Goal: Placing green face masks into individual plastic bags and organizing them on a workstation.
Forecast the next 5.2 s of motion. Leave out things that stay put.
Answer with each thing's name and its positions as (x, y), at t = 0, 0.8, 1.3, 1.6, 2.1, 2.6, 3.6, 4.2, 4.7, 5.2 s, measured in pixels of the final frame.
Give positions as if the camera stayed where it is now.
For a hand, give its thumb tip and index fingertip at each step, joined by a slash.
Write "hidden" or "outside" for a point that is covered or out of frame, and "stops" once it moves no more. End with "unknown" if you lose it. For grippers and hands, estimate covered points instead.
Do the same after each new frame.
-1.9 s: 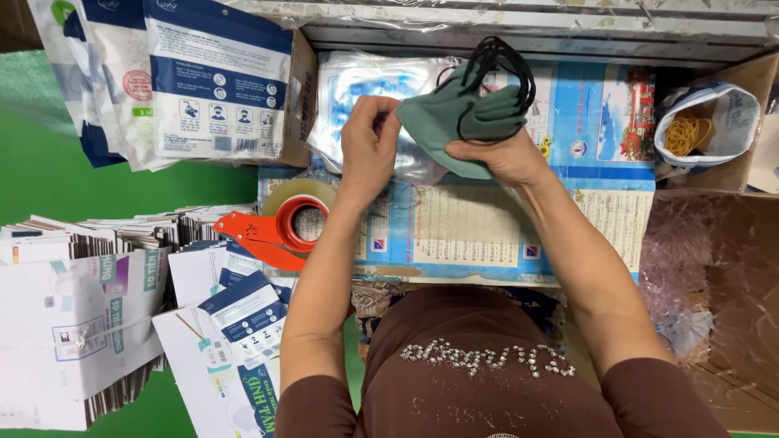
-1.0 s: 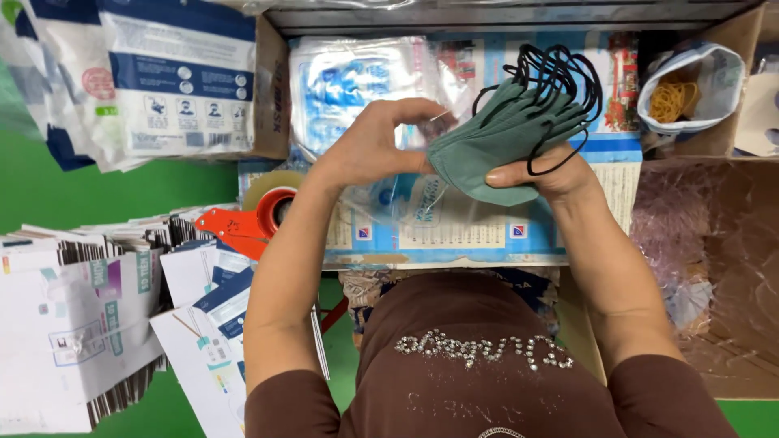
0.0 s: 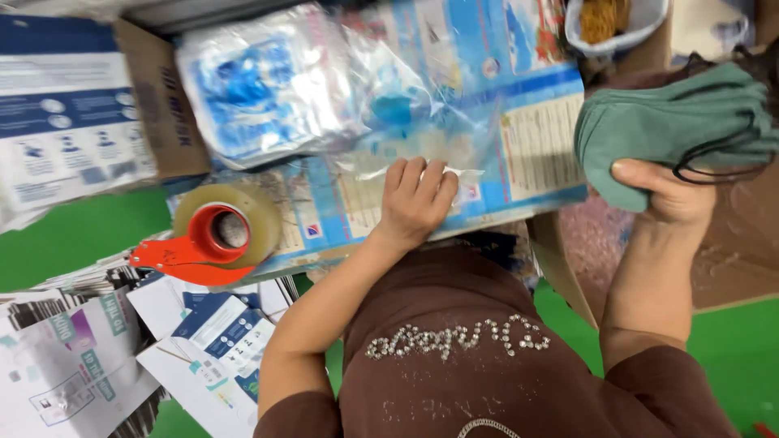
stack of green face masks: (669, 131) (519, 156) (509, 170) (492, 227) (468, 193) (438, 200) (460, 218) (475, 251) (462, 249) outside
clear plastic bag with blue print: (408, 128) (425, 113) (434, 156) (446, 168) (466, 190) (441, 184) (458, 208) (473, 243) (460, 245) outside
left hand: (445, 176)/(447, 171) (459, 151)/(457, 145) (481, 200)/(477, 187) (493, 240)/(497, 207) (468, 198)/(458, 139) (448, 192)/(440, 184) (438, 189)/(452, 165) (440, 207)/(460, 186) (418, 226)/(419, 223) (160, 118)/(75, 73)
right hand: (599, 177)/(612, 117) (512, 188)/(513, 165) (494, 198)/(499, 164) (473, 242)/(473, 206) (488, 182)/(485, 167) (468, 187)/(460, 165) (730, 210)/(725, 221) (526, 204)/(520, 195) (518, 216)/(522, 202) (529, 159)/(527, 141)

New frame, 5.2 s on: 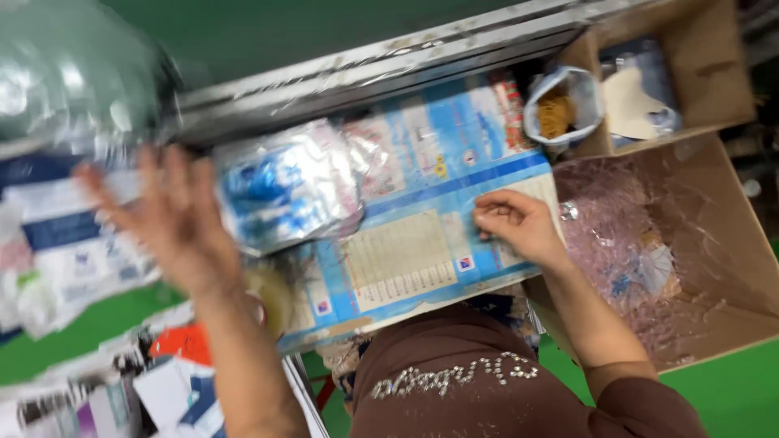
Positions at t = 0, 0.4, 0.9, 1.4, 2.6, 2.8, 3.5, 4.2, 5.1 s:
stack of green face masks: (73, 79) (46, 63) (8, 41) (8, 41) hidden hidden hidden hidden hidden
clear plastic bag with blue print: (79, 83) (51, 66) (12, 41) (12, 41) hidden hidden hidden hidden hidden
stack of green face masks: hidden outside outside outside outside outside (421, 203) (425, 227) (433, 276)
left hand: (177, 203)/(114, 174) (456, 243)/(461, 234) (456, 247)/(458, 240) (452, 245)/(455, 237) (454, 240)/(456, 234) (456, 241)/(457, 237) (416, 223)/(409, 203) (395, 254)/(418, 239) (413, 274)/(437, 252)
right hand: (484, 218)/(481, 204) (465, 207)/(467, 200) (464, 210)/(466, 204) (458, 210)/(461, 201) (393, 58)/outside outside (454, 240)/(451, 174) (439, 257)/(442, 217) (435, 259)/(421, 219)

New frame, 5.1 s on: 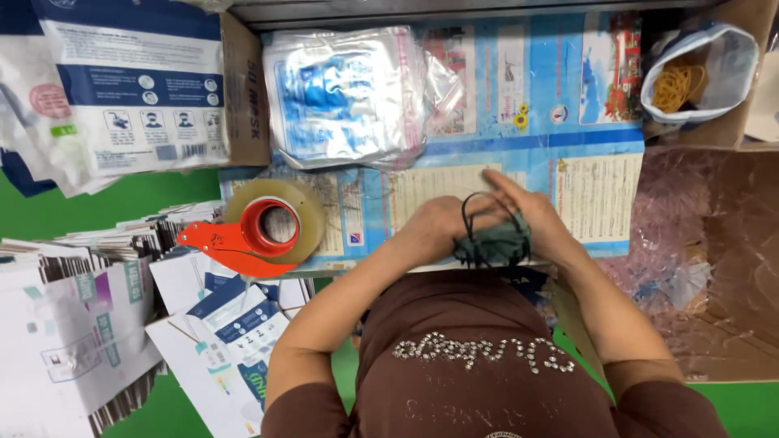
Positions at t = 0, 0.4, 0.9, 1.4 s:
stack of green face masks: (493, 237) (454, 71) (446, 94) (470, 164)
clear plastic bag with blue print: (341, 95) (341, 95) (332, 85) (380, 182)
left hand: (464, 228)/(501, 212) (369, 86)/(359, 67) (352, 89)/(351, 85) (407, 168)/(370, 114)
right hand: (491, 216)/(490, 169) (437, 103)/(438, 86) (434, 120)/(438, 97) (446, 192)/(447, 159)

